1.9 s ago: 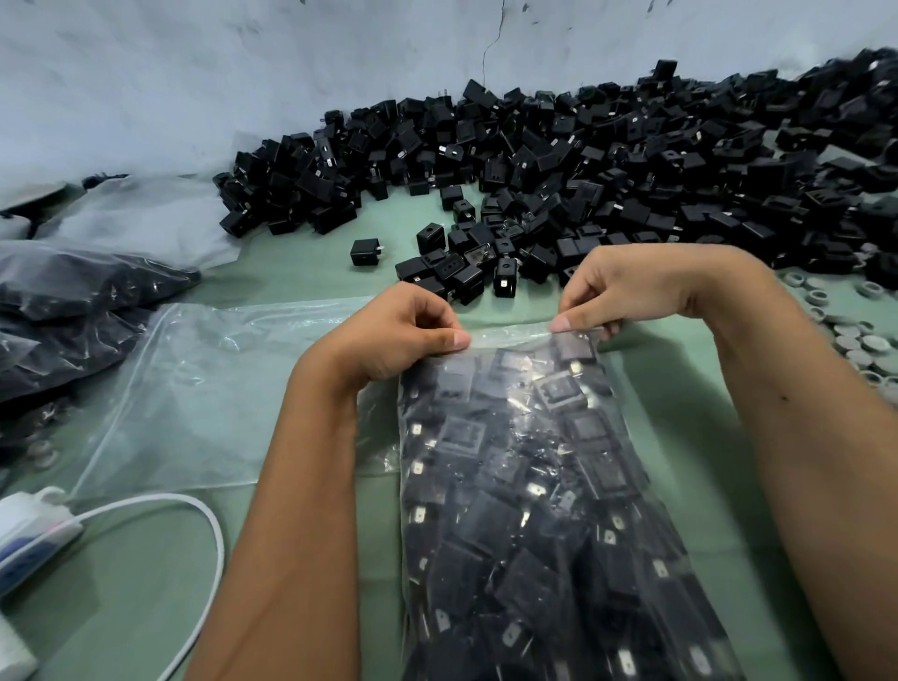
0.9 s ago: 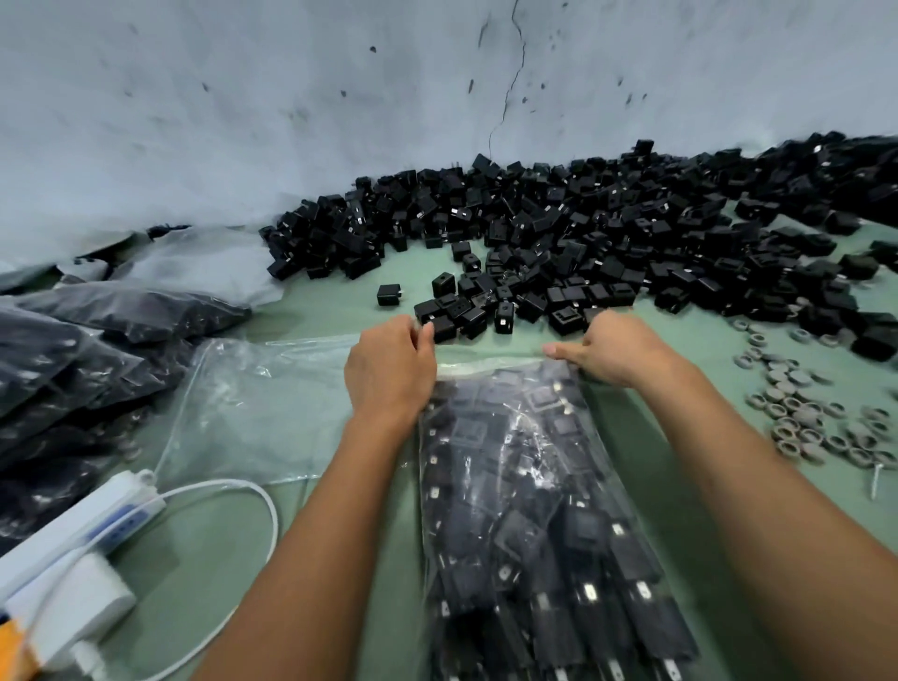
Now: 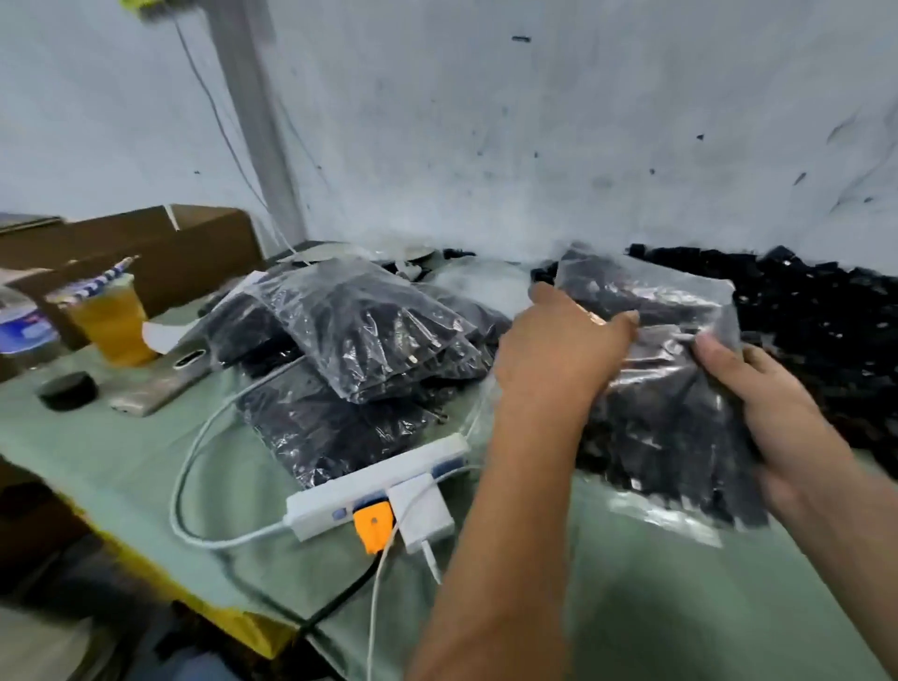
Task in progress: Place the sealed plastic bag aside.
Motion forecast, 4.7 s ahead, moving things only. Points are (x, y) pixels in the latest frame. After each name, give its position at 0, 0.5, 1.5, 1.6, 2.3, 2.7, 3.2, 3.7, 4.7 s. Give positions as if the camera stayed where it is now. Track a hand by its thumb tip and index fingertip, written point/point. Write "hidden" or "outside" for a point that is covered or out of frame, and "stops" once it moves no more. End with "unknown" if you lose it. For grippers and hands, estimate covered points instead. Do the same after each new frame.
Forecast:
clear bag full of black cubes: (659, 393) (351, 267) (404, 283) stops
new transparent zip bag: hidden hidden (608, 440) (635, 449) (697, 457) (616, 450) (767, 555) (746, 548) (764, 561)
left hand: (632, 308)/(552, 299) (347, 246)/(330, 242) (542, 392)/(538, 389) (578, 364)/(571, 359) outside (682, 439)/(627, 426) (749, 472)/(702, 448) (641, 403)/(640, 420) (769, 444)/(719, 414)
right hand: (694, 342)/(681, 343) (350, 241)/(382, 253) (624, 424)/(625, 419) (670, 385)/(658, 410) outside/(859, 468) (730, 453)/(746, 481) outside (777, 513)/(786, 465) (778, 515)/(785, 464)

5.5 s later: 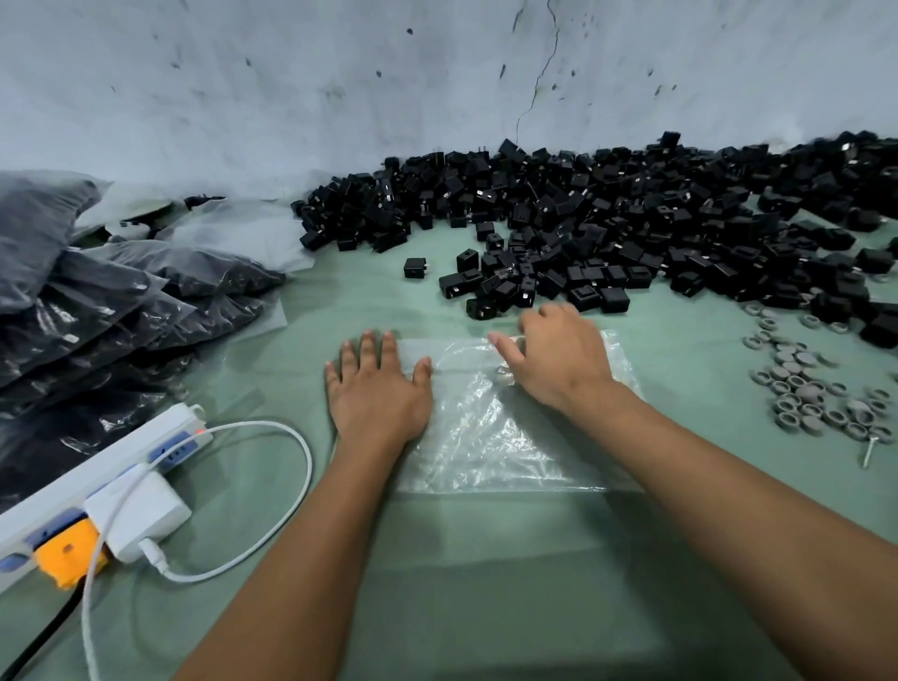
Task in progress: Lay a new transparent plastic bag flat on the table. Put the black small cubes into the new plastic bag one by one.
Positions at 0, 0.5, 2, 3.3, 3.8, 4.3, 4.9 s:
new transparent zip bag: (491, 416) (497, 419) (525, 422) (541, 429) (539, 426) (530, 399) (530, 409)
black plug cube: (481, 307) (540, 295) (605, 383) hidden hidden (381, 453) (381, 453)
left hand: (420, 357)/(382, 329) (452, 336)/(424, 318) (614, 333)/(625, 334) (421, 340)/(419, 330) (400, 353)/(402, 338) (392, 340)/(393, 332) (537, 307)/(543, 299)
right hand: (493, 332)/(519, 332) (523, 298)/(532, 278) (582, 423)/(559, 390) unknown

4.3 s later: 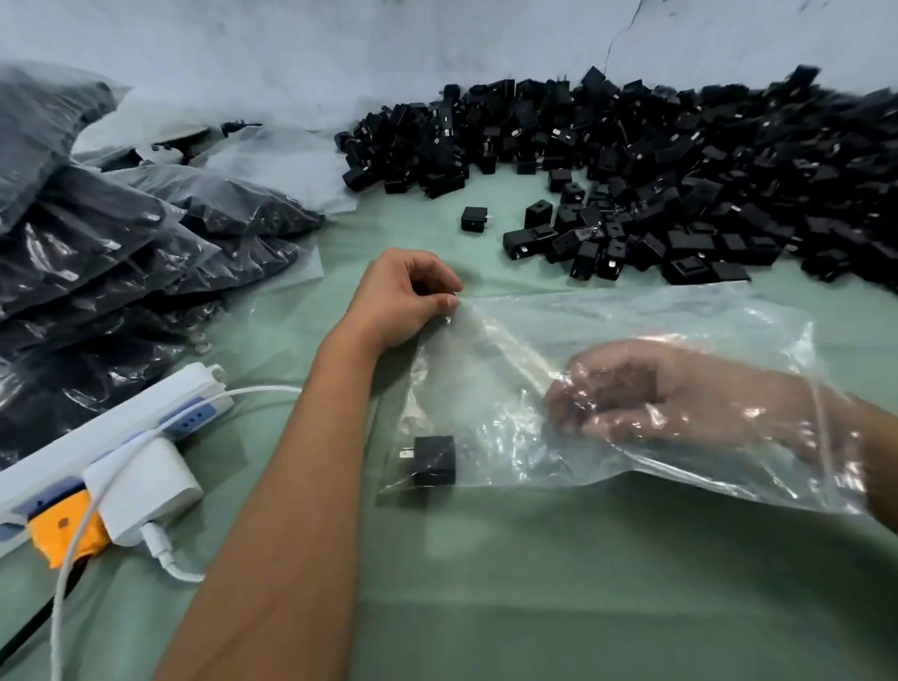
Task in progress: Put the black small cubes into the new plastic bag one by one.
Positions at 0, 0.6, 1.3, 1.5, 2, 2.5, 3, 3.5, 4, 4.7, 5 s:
new transparent zip bag: (617, 393) (628, 413) (622, 421) (640, 426) (691, 426) (623, 401) (612, 390) (606, 392) (614, 399) (614, 430) (614, 430)
black plug cube: (730, 275) (730, 275) (827, 358) (791, 417) (640, 398) (510, 382) (433, 413) (424, 415) (432, 414) (442, 414) (442, 414)
black plug cube: (688, 272) (688, 272) (688, 272) (688, 272) (688, 272) (688, 272) (688, 272) (688, 272) (688, 272) (688, 272) (716, 274)
left hand: (453, 304)/(456, 294) (656, 281)/(666, 270) (744, 378)/(767, 388) (778, 360)/(804, 368) outside (445, 259)/(457, 256) (444, 252)/(450, 256) (446, 236)/(450, 243) (492, 228)/(501, 253) (651, 295)/(652, 285) (769, 378)/(869, 410)
right hand: (590, 432)/(537, 404) (789, 296)/(760, 268) (815, 370)/(825, 348) (815, 442)/(788, 408) unknown

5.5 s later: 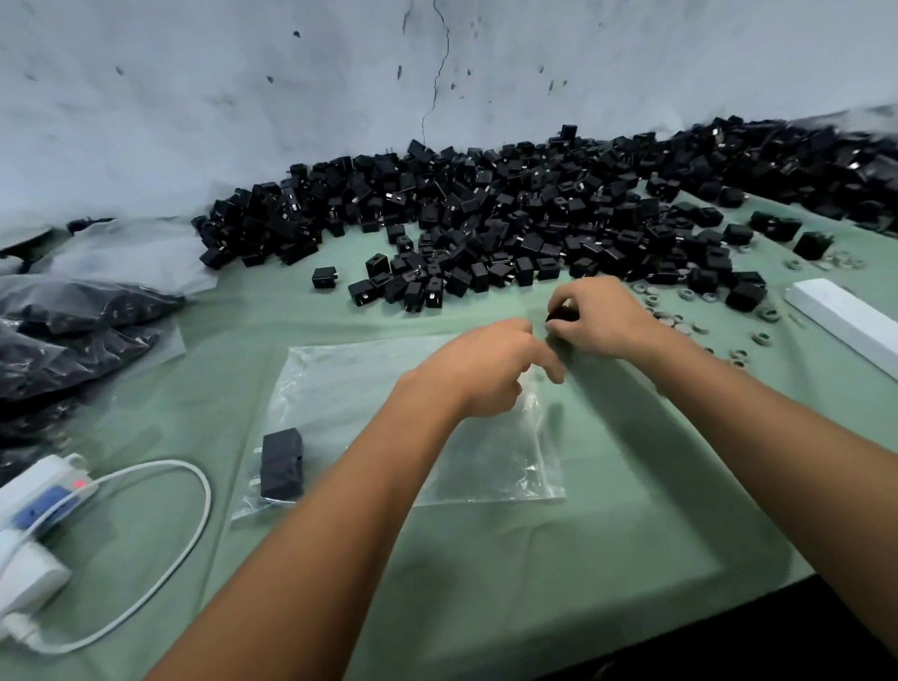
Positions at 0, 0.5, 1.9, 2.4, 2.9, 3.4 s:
new transparent zip bag: (404, 424) (406, 428) (436, 416) (436, 404) (426, 406) (413, 424)
black plug cube: (563, 316) (571, 341) (398, 373) (313, 398) hidden hidden
left hand: (508, 382)/(558, 377) (498, 383)/(538, 393) (379, 285)/(376, 281) (242, 336)/(249, 337) (256, 327)/(267, 329) (296, 333)/(305, 345)
right hand: (551, 323)/(553, 315) (569, 366)/(558, 344) (372, 412)/(366, 419) (317, 399)/(327, 408) (313, 414)/(310, 416) (403, 397)/(383, 402)

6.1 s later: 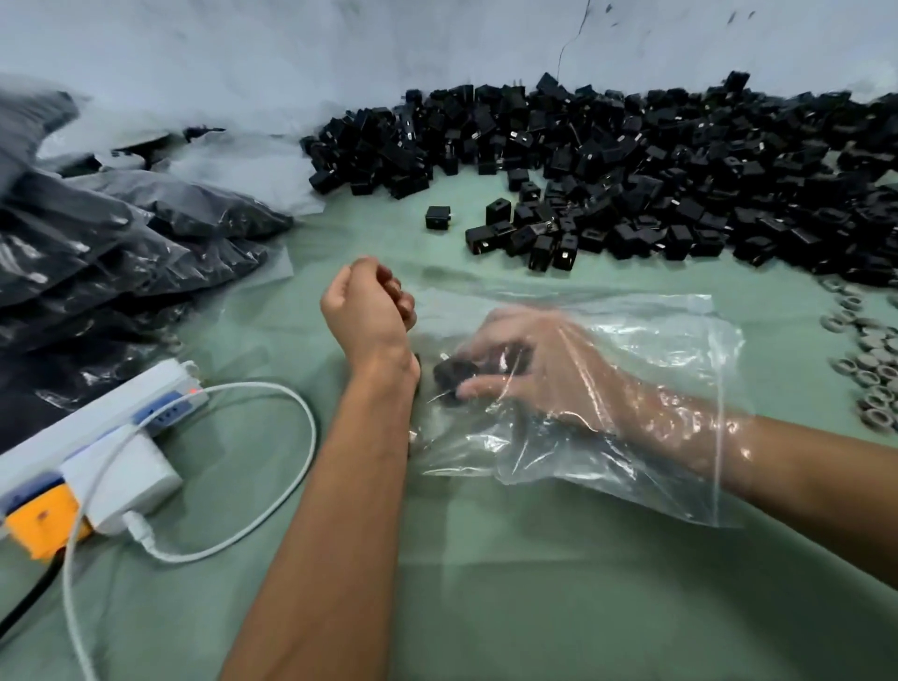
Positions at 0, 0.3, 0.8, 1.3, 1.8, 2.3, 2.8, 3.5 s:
new transparent zip bag: (561, 393) (557, 394) (563, 393) (565, 398) (563, 403) (558, 408) (528, 407) (529, 401)
black plug cube: (456, 375) (433, 348) hidden hidden hidden hidden hidden (407, 346)
left hand: (379, 272)/(382, 284) (380, 272)/(388, 289) (377, 271)/(387, 291) (391, 272)/(405, 289) (404, 263)/(415, 286) (420, 272)/(429, 298) (427, 291)/(430, 305) (669, 371)/(663, 362)
right hand: (455, 392)/(446, 364) (466, 343)/(447, 340) (432, 346)/(416, 328) (448, 356)/(452, 336) (459, 368)/(432, 322) (442, 386)/(424, 317) (647, 358)/(638, 363) (647, 276)/(647, 240)

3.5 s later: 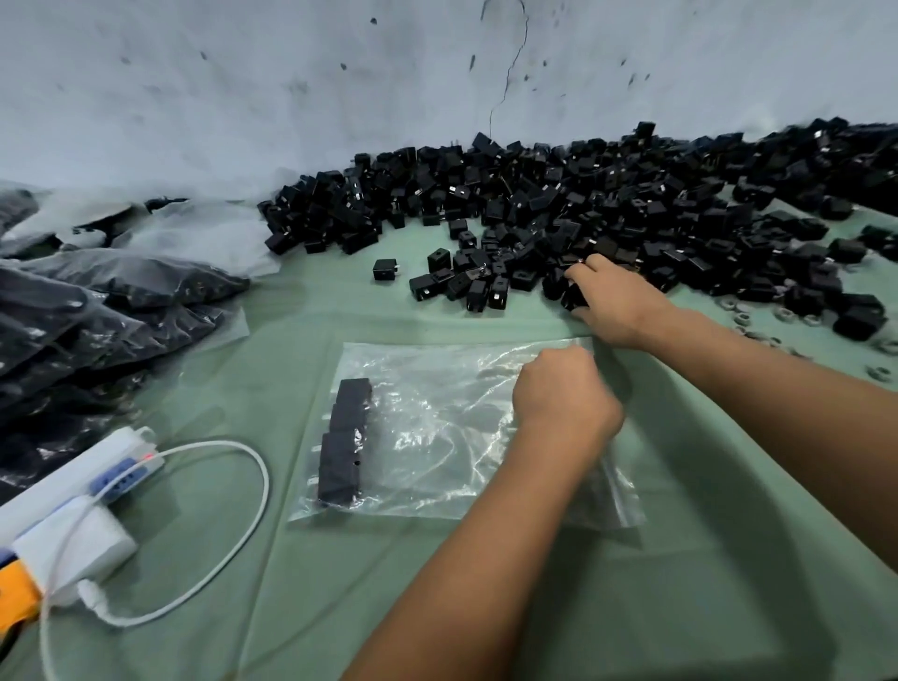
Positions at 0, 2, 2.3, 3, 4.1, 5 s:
new transparent zip bag: (470, 433) (509, 438) (505, 441) (511, 442) (485, 436) (474, 437)
black plug cube: (574, 296) (408, 404) (397, 388) hidden hidden (374, 369)
black plug cube: (554, 285) (554, 285) (554, 285) (554, 285) (554, 285) (577, 299)
left hand: (590, 395)/(580, 388) (361, 338)/(372, 353) (365, 339)/(372, 355) (361, 335)/(372, 353) (387, 351)/(390, 357) (614, 387)/(590, 387)
right hand: (575, 309)/(573, 276) (427, 401)/(414, 395) (426, 416)/(421, 401) (445, 405)/(399, 363) (511, 405)/(492, 388) (568, 305)/(563, 286)

